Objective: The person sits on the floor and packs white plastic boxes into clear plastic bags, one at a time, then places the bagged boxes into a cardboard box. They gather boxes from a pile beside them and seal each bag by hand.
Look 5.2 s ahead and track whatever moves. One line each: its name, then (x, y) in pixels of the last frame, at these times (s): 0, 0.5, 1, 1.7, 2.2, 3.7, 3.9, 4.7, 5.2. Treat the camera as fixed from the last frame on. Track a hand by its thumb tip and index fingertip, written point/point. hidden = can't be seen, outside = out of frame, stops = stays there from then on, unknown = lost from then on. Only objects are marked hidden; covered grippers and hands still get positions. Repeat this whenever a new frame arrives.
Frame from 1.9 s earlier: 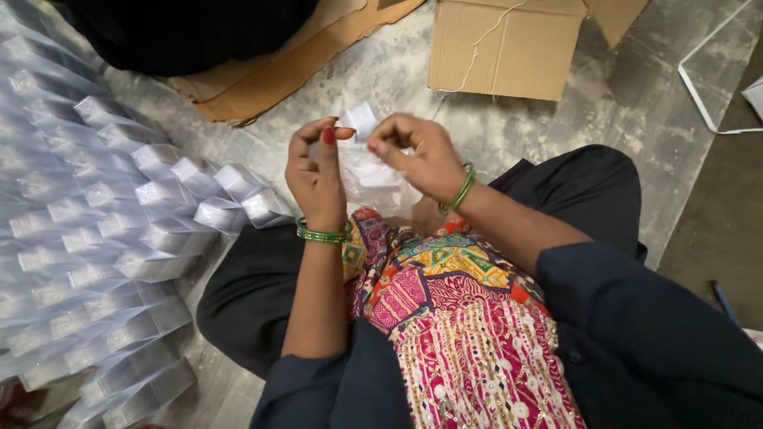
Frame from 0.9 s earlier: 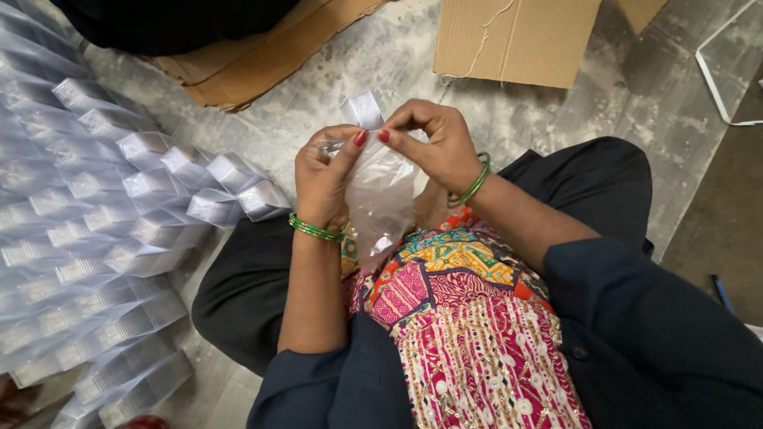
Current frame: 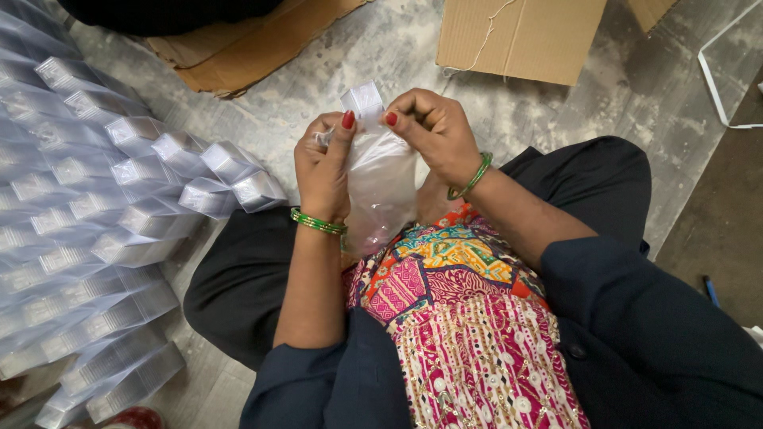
clear plastic bag: (381, 185) (402, 189) (393, 186) (380, 111) (368, 120) hidden hidden hidden hidden
stack of clear plastic boxes: (258, 191) (258, 191) (258, 191) (258, 191) (258, 191) (258, 191) (258, 191) (256, 189) (287, 164)
clear plastic bag: hidden hidden hidden (380, 174) (380, 174) (380, 174) (380, 174) (419, 209) (372, 177)
left hand: (346, 119)/(354, 127) (365, 124)/(384, 136) (346, 124)/(366, 131) (336, 111)/(331, 119) (317, 95)/(314, 104) (374, 127)/(372, 128) (379, 123)/(377, 121) (429, 156)/(432, 151) (324, 107)/(350, 108)
right hand: (393, 119)/(393, 124) (417, 107)/(417, 134) (417, 106)/(407, 125) (386, 102)/(385, 91) (363, 143)/(355, 98) unknown

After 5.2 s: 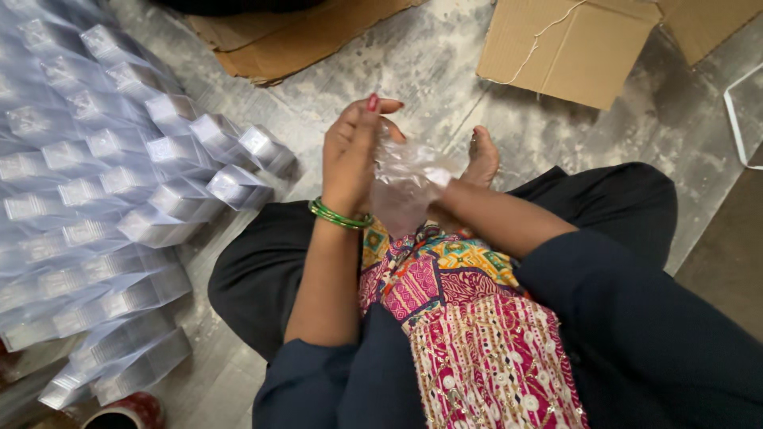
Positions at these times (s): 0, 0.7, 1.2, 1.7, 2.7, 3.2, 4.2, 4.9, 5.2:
stack of clear plastic boxes: (320, 160) (395, 116) (395, 116) (395, 116) (395, 116) (391, 123) (385, 132) (397, 140) (389, 133)
clear plastic bag: (405, 181) (413, 165) (410, 149) (397, 182) (384, 124) (386, 128) (389, 137) (391, 144) (385, 137)
stack of clear plastic boxes: (266, 149) (266, 149) (266, 149) (266, 149) (266, 149) (266, 149) (394, 72) (405, 108) (400, 106)
left hand: (373, 106)/(396, 110) (385, 107)/(388, 110) (391, 119)/(386, 136) (380, 137)/(381, 151) (369, 145)/(347, 128) (410, 138)/(389, 96) (398, 149)/(387, 116) (376, 163)/(335, 106) (204, 307)/(149, 309)
right hand: (349, 151)/(363, 123) (413, 133)/(412, 122) (440, 111)/(440, 123) (435, 186)/(424, 188) (405, 102)/(403, 90) (303, 144)/(284, 79) (404, 121)/(396, 70) (406, 157)/(407, 106) (413, 141)/(413, 113)

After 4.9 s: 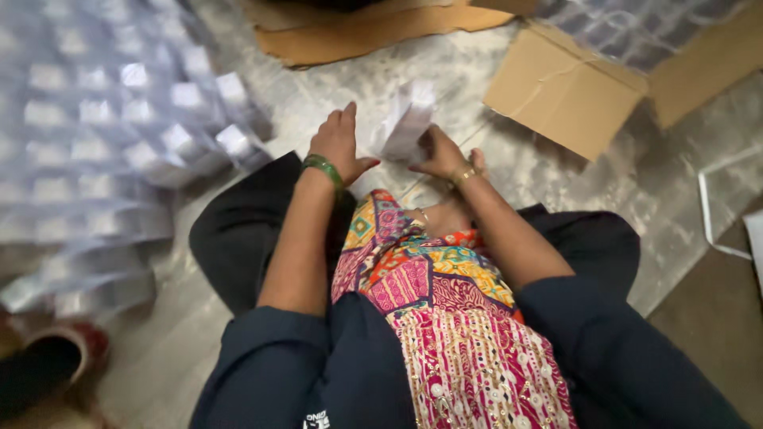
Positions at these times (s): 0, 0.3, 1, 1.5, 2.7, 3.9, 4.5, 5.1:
clear plastic bag: hidden hidden hidden hidden hidden (106, 355) (335, 212) (433, 177)
white packet of plastic bags: (236, 378) (236, 378) (229, 368) (182, 379) stops
left hand: (376, 163)/(350, 102) (182, 254)/(129, 241) (241, 351)/(228, 357) (101, 381)/(38, 420) (144, 379)/(140, 379) (100, 378)/(95, 383) (285, 215)/(305, 189) (410, 180)/(395, 131)
right hand: (404, 166)/(415, 121) (414, 155)/(420, 129) (408, 140)/(407, 128) (404, 135)/(402, 123) (421, 136)/(419, 125) (428, 135)/(427, 125) (428, 158)/(408, 135) (448, 154)/(447, 151)

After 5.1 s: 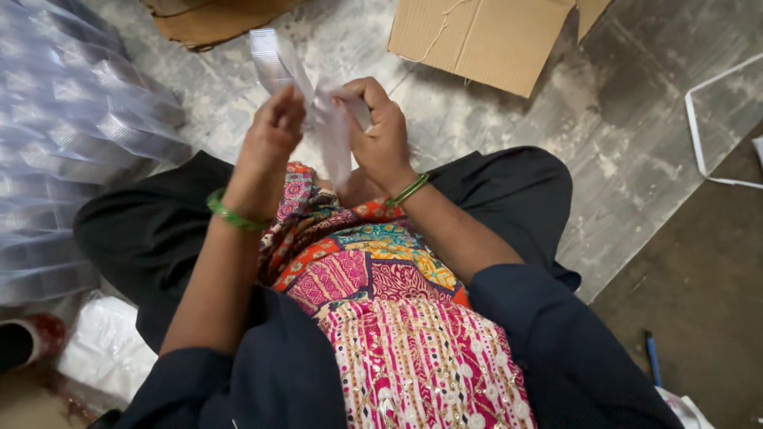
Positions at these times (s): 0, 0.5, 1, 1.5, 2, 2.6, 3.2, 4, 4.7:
clear plastic bag: (330, 131) (353, 128) (333, 138) (352, 165) (350, 186) (340, 166) (343, 173) (337, 186) (322, 101)
left hand: (289, 135)/(288, 89) (382, 161)/(342, 98) (296, 93)/(306, 92) (318, 125)/(337, 138) (334, 144)/(327, 134) (292, 113)/(312, 117) (315, 122)/(320, 125) (302, 126)/(319, 149) (292, 96)/(292, 98)
right hand: (341, 104)/(339, 100) (355, 87)/(368, 94) (351, 96)/(364, 100) (316, 146)/(329, 153) (341, 140)/(338, 151) (339, 118)/(344, 122) (354, 109)/(359, 110) (352, 144)/(351, 148) (344, 98)/(343, 83)

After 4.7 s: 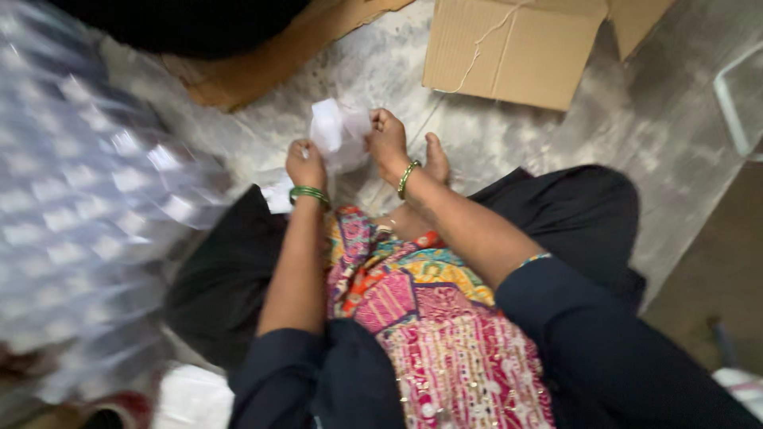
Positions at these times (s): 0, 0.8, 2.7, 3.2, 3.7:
clear plastic bag: (340, 135) (320, 145) hidden hidden hidden
left hand: (309, 134)/(309, 136) (293, 143)/(270, 117) (385, 180)/(369, 151) (384, 184)/(370, 157) (398, 184)/(388, 167)
right hand: (361, 129)/(359, 115) (336, 174)/(337, 136) unknown

